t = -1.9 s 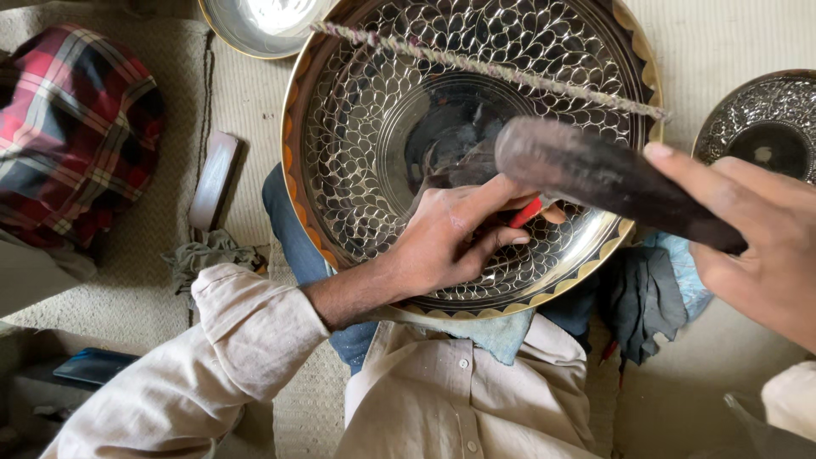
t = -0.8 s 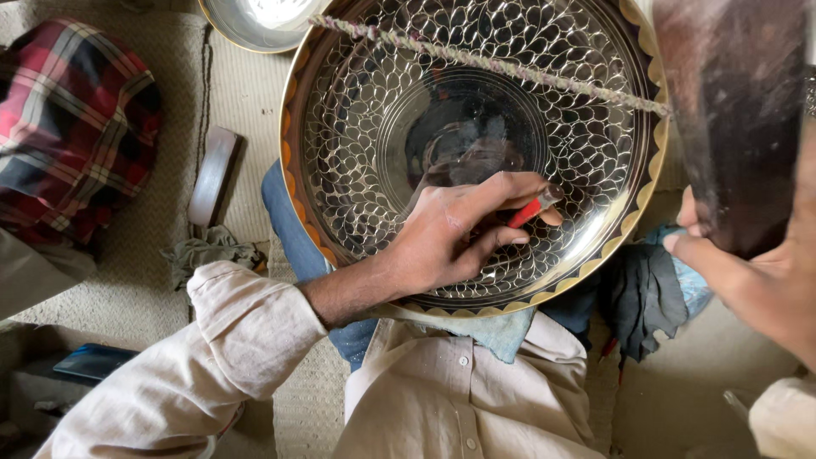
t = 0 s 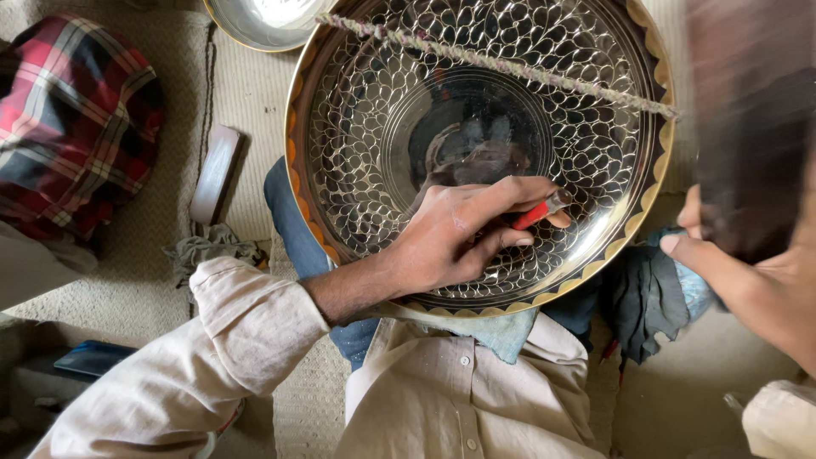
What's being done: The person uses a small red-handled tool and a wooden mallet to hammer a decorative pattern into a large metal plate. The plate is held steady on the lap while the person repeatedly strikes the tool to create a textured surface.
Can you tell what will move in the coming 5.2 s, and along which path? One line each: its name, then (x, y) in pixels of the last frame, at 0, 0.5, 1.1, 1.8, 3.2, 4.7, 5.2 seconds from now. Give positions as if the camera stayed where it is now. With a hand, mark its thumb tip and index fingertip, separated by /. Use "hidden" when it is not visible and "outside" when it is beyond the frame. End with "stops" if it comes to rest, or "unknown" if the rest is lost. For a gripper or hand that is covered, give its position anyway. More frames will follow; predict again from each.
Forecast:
dark wooden mallet: (755, 134) (733, 139) (737, 161) (770, 177) (746, 230) (608, 234) (621, 232)
small red-handled chisel: (533, 215) (532, 218) (532, 221) (532, 225) (527, 232) (529, 247) (528, 244)
left hand: (527, 238)/(545, 183) (523, 236)/(551, 188) (524, 241)/(551, 193) (526, 244)/(554, 195) (525, 263)/(535, 205) (521, 274)/(554, 213) (521, 265)/(552, 209)
right hand: (673, 238)/(700, 210) (667, 251)/(689, 161) (659, 247)/(701, 195) (674, 258)/(688, 212) (634, 296)/(682, 269) (660, 304)/(692, 196) (665, 299)/(680, 212)

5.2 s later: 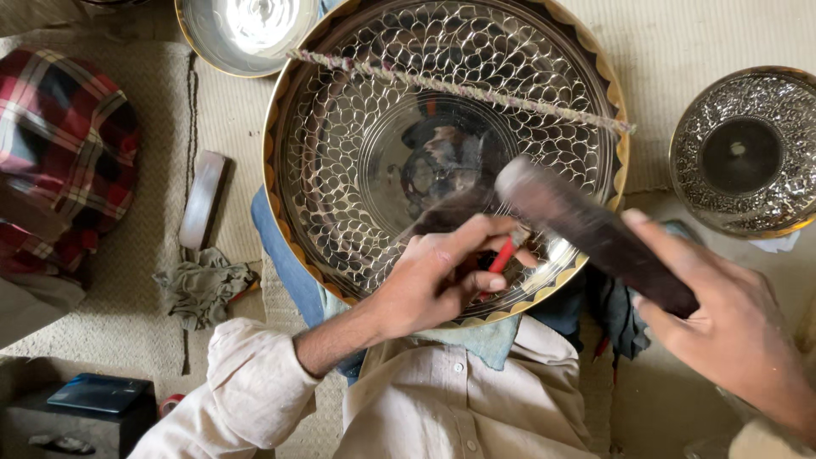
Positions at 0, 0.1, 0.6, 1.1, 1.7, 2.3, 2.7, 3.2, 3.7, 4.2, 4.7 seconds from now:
dark wooden mallet: (597, 236) (655, 204) (667, 199) (635, 199) (662, 173) (651, 194) (624, 216) (622, 218) (667, 185) (664, 193) (608, 231)
small red-handled chisel: (504, 256) (497, 240) (510, 249) (510, 249) (510, 250) (510, 251) (510, 255) (517, 253) stops
left hand: (499, 276)/(524, 222) (499, 260)/(515, 208) (507, 270)/(523, 218) (511, 275)/(512, 218) (508, 276)/(514, 221) (506, 276)/(517, 220) (508, 277)/(515, 223) (521, 277)/(528, 218) stops
right hand: (644, 298)/(649, 214) (637, 292)/(676, 197) (651, 277)/(713, 196) (657, 282)/(642, 199) (658, 278)/(670, 168) (658, 285)/(674, 171) (653, 284)/(646, 185) (670, 276)/(677, 202) (659, 281)/(683, 176) (663, 291)/(657, 206) (664, 288)/(683, 190)

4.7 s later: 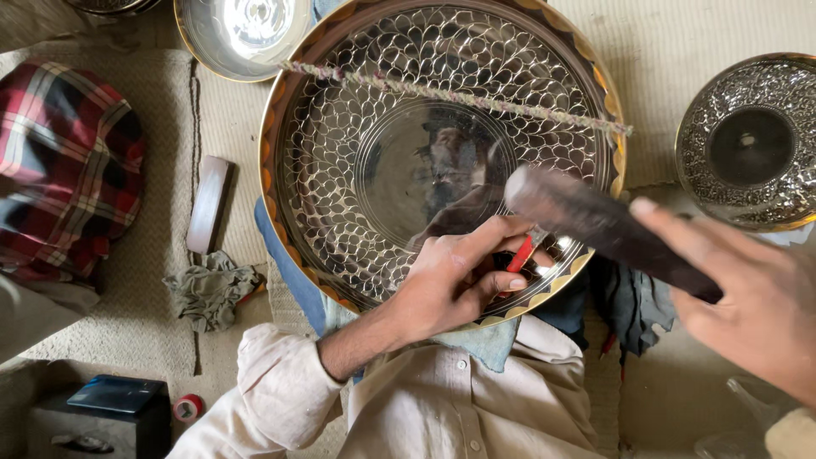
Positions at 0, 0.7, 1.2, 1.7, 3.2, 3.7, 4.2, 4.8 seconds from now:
dark wooden mallet: (612, 229) (637, 217) (641, 212) (711, 188) (609, 230) (647, 207) (713, 251) (735, 291)
small red-handled chisel: (522, 255) (522, 256) (519, 249) (522, 252) (516, 260) (514, 252) (472, 198) (508, 252)
left hand: (521, 277)/(532, 221) (520, 280)/(533, 223) (518, 274)/(527, 218) (524, 275)/(534, 221) (520, 278)/(532, 226) (513, 272)/(524, 219) (480, 230)/(475, 173) (499, 269)/(523, 218)
right hand: (670, 287)/(689, 187) (667, 288)/(679, 183) (662, 286)/(683, 194) (661, 278)/(687, 195) (677, 279)/(686, 186) (674, 278)/(693, 190) (606, 281)/(655, 255) (638, 311)/(698, 270)

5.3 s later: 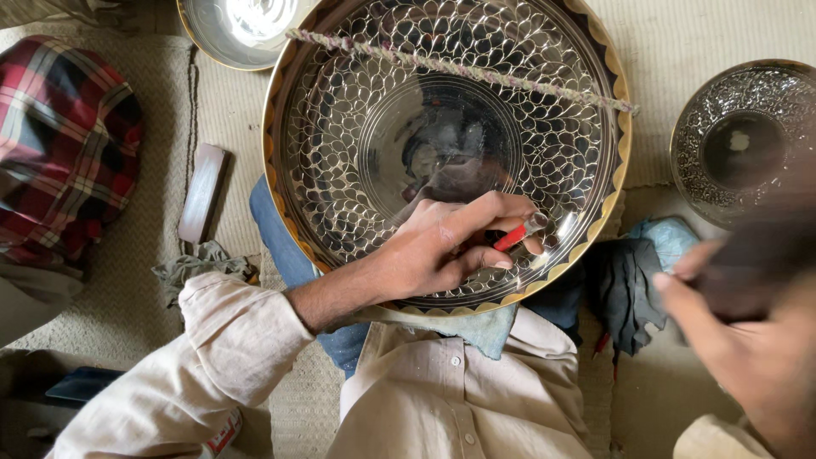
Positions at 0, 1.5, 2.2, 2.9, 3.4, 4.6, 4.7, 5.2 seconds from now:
dark wooden mallet: (759, 249) (717, 220) (744, 274) (699, 217) (760, 183) (738, 173) (662, 208) (731, 186)
small red-handled chisel: (511, 238) (417, 117) (529, 244) (535, 253) stops
left hand: (509, 261)/(531, 207) (423, 151)/(408, 88) (522, 278)/(546, 213) (526, 281)/(560, 220) stops
right hand: (681, 283)/(694, 241) (614, 271)/(664, 242) (629, 309)/(678, 277) (668, 297)/(709, 224) (666, 282)/(710, 226) (670, 284)/(687, 237) (674, 285)/(702, 216) (670, 274)/(698, 248)

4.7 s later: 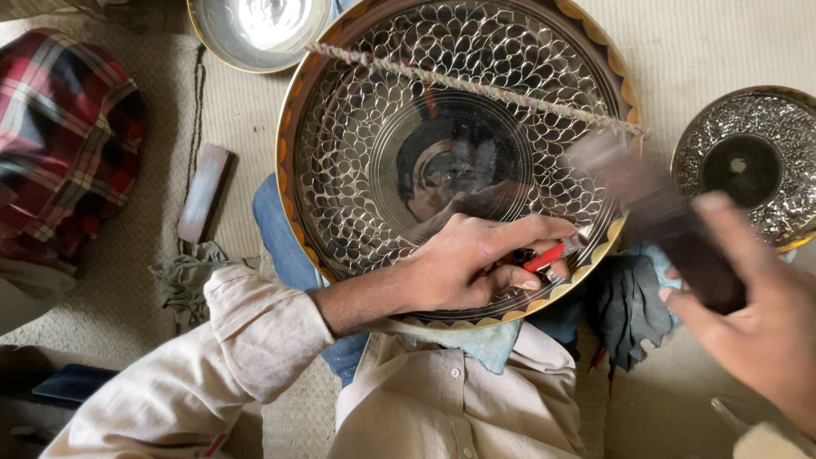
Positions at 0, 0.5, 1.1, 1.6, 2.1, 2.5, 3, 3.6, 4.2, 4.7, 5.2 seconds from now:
dark wooden mallet: (663, 223) (729, 205) (638, 240) (758, 284) (752, 193) (739, 218) (704, 216) (616, 219) (622, 225) (697, 206) (757, 193)
small red-handled chisel: (546, 258) (548, 256) (545, 258) (543, 252) (546, 251) (548, 254) (543, 244) stops
left hand: (538, 285)/(571, 224) (540, 283)/(573, 224) (536, 285)/(575, 228) (537, 278)/(565, 226) (537, 277)/(569, 224) (537, 278)/(571, 227) (539, 269)/(565, 216) (534, 267)/(559, 214) (533, 267)/(554, 228) (539, 269)/(569, 214) (535, 265)/(565, 213)
right hand: (673, 297)/(701, 232) (669, 286)/(697, 263) (680, 296)/(715, 232) (687, 275)/(710, 275) (663, 289)/(703, 230) (668, 291)/(697, 259) (686, 284)/(737, 226) (658, 276)/(694, 182) (672, 282)/(708, 199) (675, 274)/(702, 216) (672, 273)/(709, 222)

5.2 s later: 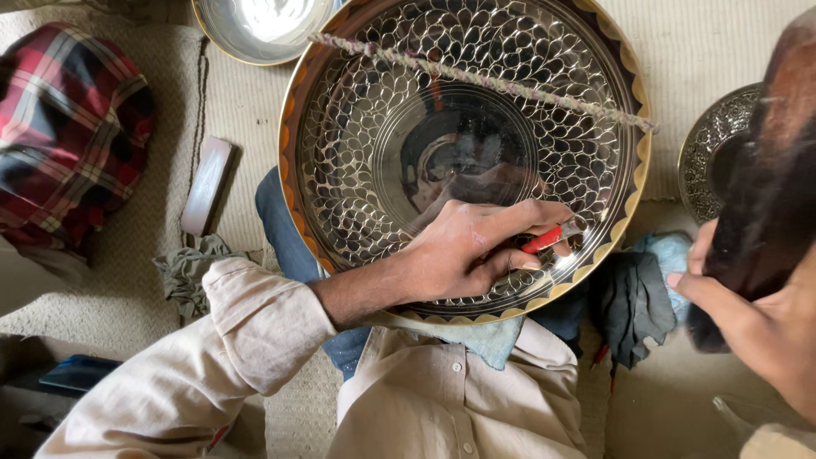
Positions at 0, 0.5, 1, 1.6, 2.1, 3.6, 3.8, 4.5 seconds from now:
dark wooden mallet: (765, 191) (665, 210) (761, 253) (696, 172) (625, 227) (680, 209) (748, 188) (627, 197)
small red-handled chisel: (543, 240) (547, 241) (542, 236) (544, 234) (537, 238) (531, 227) stops
left hand: (536, 264)/(566, 212) (539, 264)/(572, 210) (528, 254)/(562, 206) (535, 258)/(562, 209) (526, 259)/(563, 209) (508, 238)/(547, 200) (519, 240)/(542, 192) (515, 237)/(548, 196)
right hand: (677, 272)/(716, 221) (684, 275)/(697, 224) (684, 262)/(713, 250) (669, 264)/(722, 155) (683, 280)/(707, 193) (687, 268)/(745, 203) (693, 264)/(726, 248) (667, 258)/(689, 175)

